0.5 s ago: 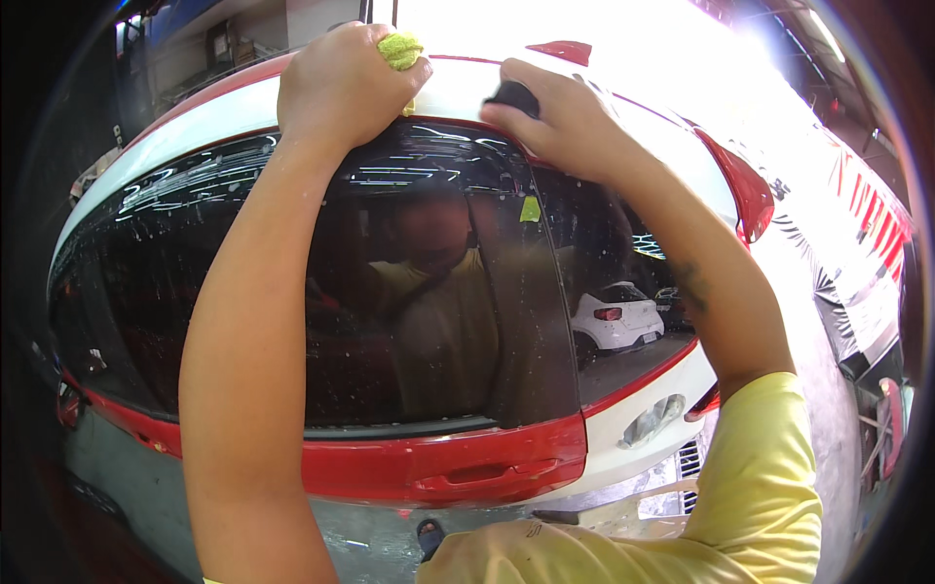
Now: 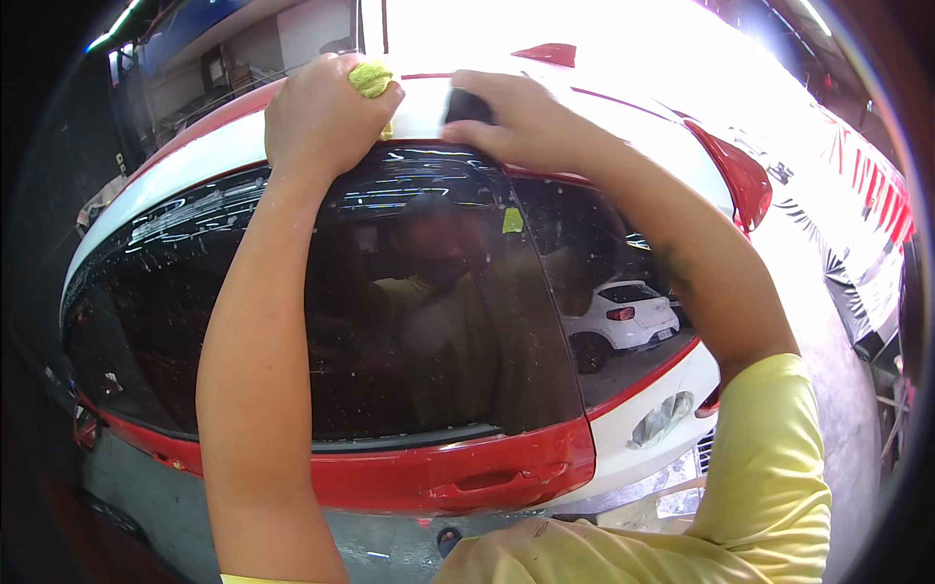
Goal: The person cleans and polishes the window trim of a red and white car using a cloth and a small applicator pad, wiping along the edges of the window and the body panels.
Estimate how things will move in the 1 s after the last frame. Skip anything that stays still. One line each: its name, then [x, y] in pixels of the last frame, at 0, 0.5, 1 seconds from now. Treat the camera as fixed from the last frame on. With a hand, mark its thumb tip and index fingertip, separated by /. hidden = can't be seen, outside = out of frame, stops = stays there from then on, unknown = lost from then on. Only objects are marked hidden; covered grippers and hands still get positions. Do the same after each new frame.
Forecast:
yellow-green cloth: [370, 80] [369, 81] [399, 102]
black applicator pad: [469, 108] [506, 121] [741, 291]
left hand: [389, 87]/[355, 74] [389, 86]/[357, 78] [430, 109]/[399, 91]
right hand: [453, 135]/[462, 104] [470, 141]/[487, 114] [715, 279]/[728, 282]

